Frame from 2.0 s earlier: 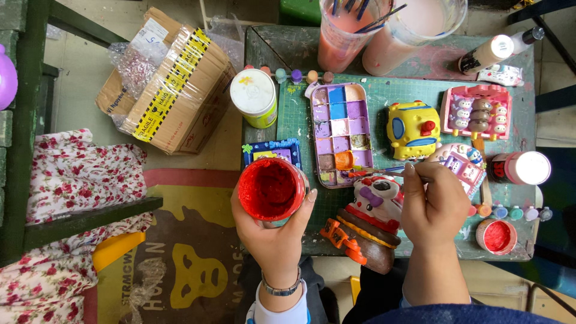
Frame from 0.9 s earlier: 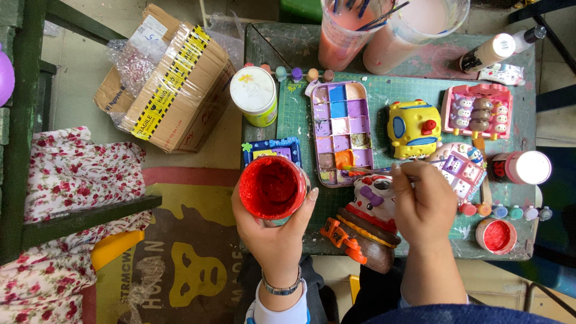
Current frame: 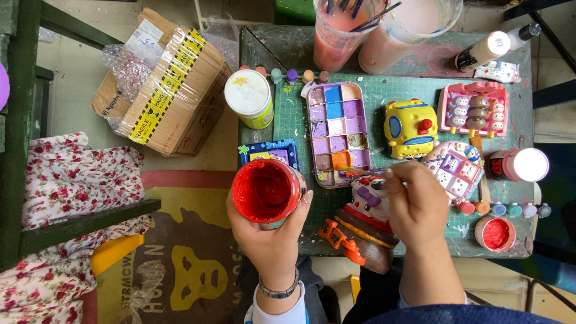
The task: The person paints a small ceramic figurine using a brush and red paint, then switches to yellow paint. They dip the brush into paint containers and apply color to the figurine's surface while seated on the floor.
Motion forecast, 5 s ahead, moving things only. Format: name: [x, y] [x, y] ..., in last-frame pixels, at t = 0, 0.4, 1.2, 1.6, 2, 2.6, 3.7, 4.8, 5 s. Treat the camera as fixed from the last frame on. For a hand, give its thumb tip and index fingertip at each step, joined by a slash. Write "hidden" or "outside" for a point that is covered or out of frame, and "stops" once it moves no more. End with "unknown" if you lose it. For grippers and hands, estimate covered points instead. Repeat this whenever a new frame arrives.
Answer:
red paint jar: [267, 191] [243, 195] [253, 167] [452, 109] [567, 101] hidden hidden hidden hidden
thin paintbrush with yellow-stained tip: [381, 173] [355, 170] [393, 145] outside outside outside outside outside outside
left hand: [309, 196]/[257, 173] [285, 203]/[230, 178] [280, 171]/[223, 140] [513, 103]/[423, 86] outside/[523, 64] unknown
right hand: [386, 172]/[391, 173] [363, 173]/[368, 176] [453, 141]/[449, 151] outside outside outside outside outside outside

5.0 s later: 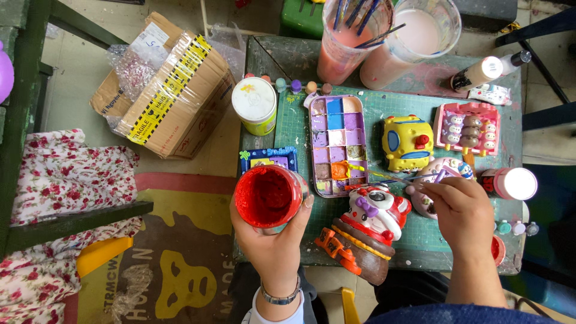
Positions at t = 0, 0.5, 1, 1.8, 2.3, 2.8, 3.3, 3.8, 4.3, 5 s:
red paint jar: [270, 197] [254, 190] [254, 196] [248, 179] [254, 153] [268, 134] [254, 131] [249, 128] [252, 141] [263, 148]
thin paintbrush with yellow-stained tip: [400, 180] [403, 177] [402, 187] [396, 172] [384, 148] [383, 124] [359, 128] [352, 129] [357, 136] [365, 144]
left hand: [309, 202]/[258, 179] [296, 194]/[243, 172] [295, 201]/[243, 177] [291, 186]/[239, 162] [294, 159]/[244, 136] [307, 141]/[257, 116] [293, 137]/[248, 114] [286, 135]/[241, 112] [290, 147]/[246, 125] [297, 156]/[251, 137]
right hand: [429, 194]/[426, 186] [438, 188]/[442, 186] [436, 198]/[442, 191] [431, 183]/[436, 180] [399, 158]/[402, 148] [380, 123]/[381, 119] [357, 129]/[358, 128] [350, 126]/[351, 126] [359, 130]/[362, 133] [362, 142]/[365, 142]

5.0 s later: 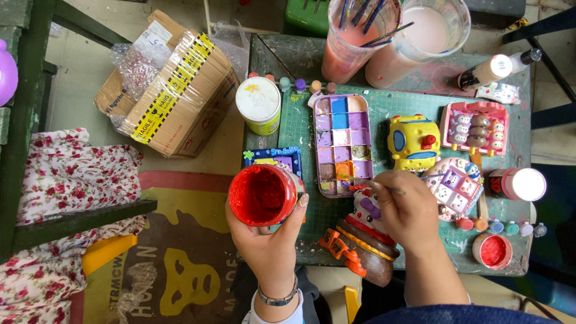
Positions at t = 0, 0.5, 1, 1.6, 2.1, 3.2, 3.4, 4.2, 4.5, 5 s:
red paint jar: [265, 194] [266, 200] [262, 200] [252, 215] [244, 222] [225, 229] [209, 231] [192, 240] [190, 243] [198, 244]
thin paintbrush with yellow-stained tip: [380, 185] [399, 176] [399, 179] [379, 190] [380, 191] [396, 176] [393, 178] [396, 182] stops
left hand: [303, 203]/[251, 180] [305, 207]/[257, 184] [302, 209]/[253, 185] [291, 224]/[242, 198] [284, 231]/[235, 205] [265, 237]/[217, 212] [249, 240]/[203, 215] [233, 248]/[183, 223] [232, 251]/[183, 226] [236, 252]/[188, 226]
right hand: [377, 183]/[381, 184] [410, 174]/[410, 177] [410, 174]/[407, 179] [375, 194]/[375, 197] [377, 199]/[380, 201] [404, 180]/[405, 177] [396, 186]/[396, 182] [400, 195]/[407, 187] [391, 193]/[401, 181] [397, 193]/[420, 178]

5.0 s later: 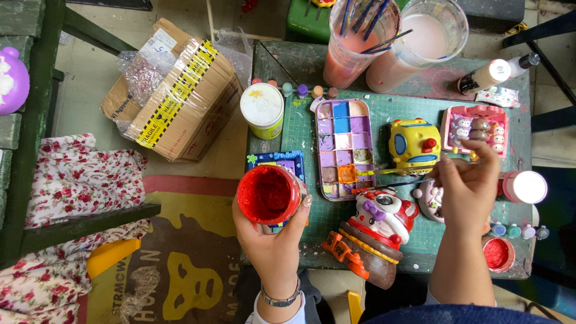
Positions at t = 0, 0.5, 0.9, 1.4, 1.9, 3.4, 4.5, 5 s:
red paint jar: [270, 195] [281, 212] [287, 205] [259, 180] [247, 151] [243, 137] [382, 231] [382, 226]
thin paintbrush with yellow-stained tip: [416, 169] [411, 187] [375, 160] [375, 160] [375, 160] [375, 160] hidden hidden
blue-handled paintbrush: hidden hidden hidden [376, 30] [342, 41] [364, 47] [405, 293] [423, 279]
left hand: [306, 203]/[260, 180] [317, 222]/[267, 198] [321, 212]/[278, 192] [289, 190]/[246, 170] [270, 152]/[238, 143] [263, 139]/[234, 131] [394, 245]/[381, 215] [390, 235]/[382, 209]
right hand: [444, 160]/[467, 145] [471, 188]/[470, 204] [491, 194]/[501, 190] [372, 79]/[381, 50] [346, 72]/[345, 49] [394, 48]/[388, 54] [404, 282]/[407, 279] [419, 241]/[421, 241]

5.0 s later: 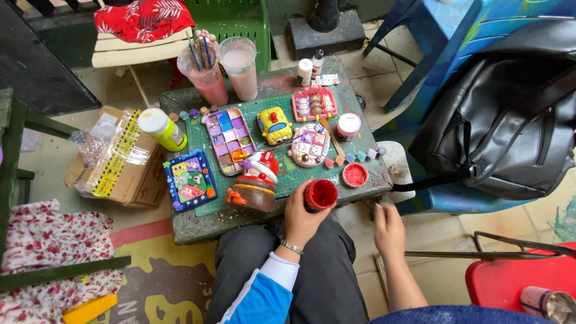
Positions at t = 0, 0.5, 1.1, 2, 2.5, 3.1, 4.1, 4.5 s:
red paint jar: [320, 196] [322, 202] [332, 214] [323, 217] [322, 218] [320, 219] [326, 216] [325, 213]
white lid of the red paint jar: [356, 175] [357, 181] [347, 218] [337, 217] [335, 219] [332, 220] [339, 217] [338, 216]
blue-handled paintbrush: [396, 243] [406, 216] [412, 218] [398, 199] [394, 203] [388, 207] [400, 221] [394, 212]
left hand: [333, 204]/[311, 177] [329, 210]/[312, 182] [330, 223]/[327, 195] [324, 228]/[321, 200] [321, 228]/[317, 202] [322, 228]/[317, 202] [329, 224]/[322, 201] [324, 221]/[321, 199]
right hand: [373, 202]/[377, 202] [345, 191]/[365, 170] [343, 238]/[348, 202] [329, 233]/[343, 209] [329, 221]/[349, 220] [323, 241]/[335, 205] [332, 221]/[352, 211] [326, 221]/[351, 218]

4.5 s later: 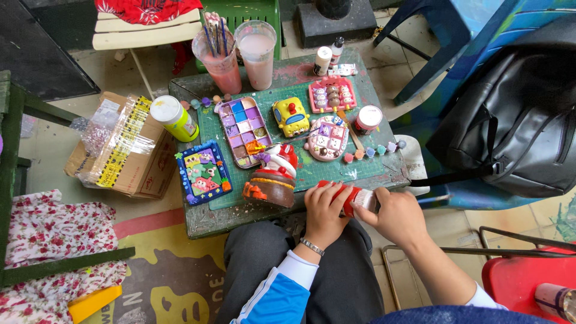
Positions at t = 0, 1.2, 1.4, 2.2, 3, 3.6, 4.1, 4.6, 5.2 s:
red paint jar: [352, 201] [340, 191] [358, 181] [344, 160] [340, 165] stops
white lid of the red paint jar: [365, 203] [358, 191] [371, 175] [356, 152] [350, 160] stops
yellow paint jar with white lid: [175, 119] [175, 119] [175, 119] [175, 119] [169, 134] [244, 163] [231, 205] [254, 202] [328, 273]
blue-handled paintbrush: [432, 200] [444, 185] [447, 183] [429, 147] [360, 121] [270, 109] [186, 142] [262, 147] [348, 221]
left hand: [351, 209]/[352, 185] [342, 203]/[340, 177] [356, 220]/[349, 191] [186, 119]/[130, 116] [192, 129]/[156, 121] [238, 165]/[216, 152] [246, 220]/[240, 178] [260, 229]/[247, 187] [324, 303]/[327, 260]
right hand: [355, 209]/[380, 206] [346, 192]/[372, 200] [353, 183]/[387, 180] [342, 167]/[373, 149] [358, 163]/[351, 140] [230, 164]/[256, 142] [214, 228]/[216, 192] [259, 232]/[256, 186] [338, 305]/[340, 266]

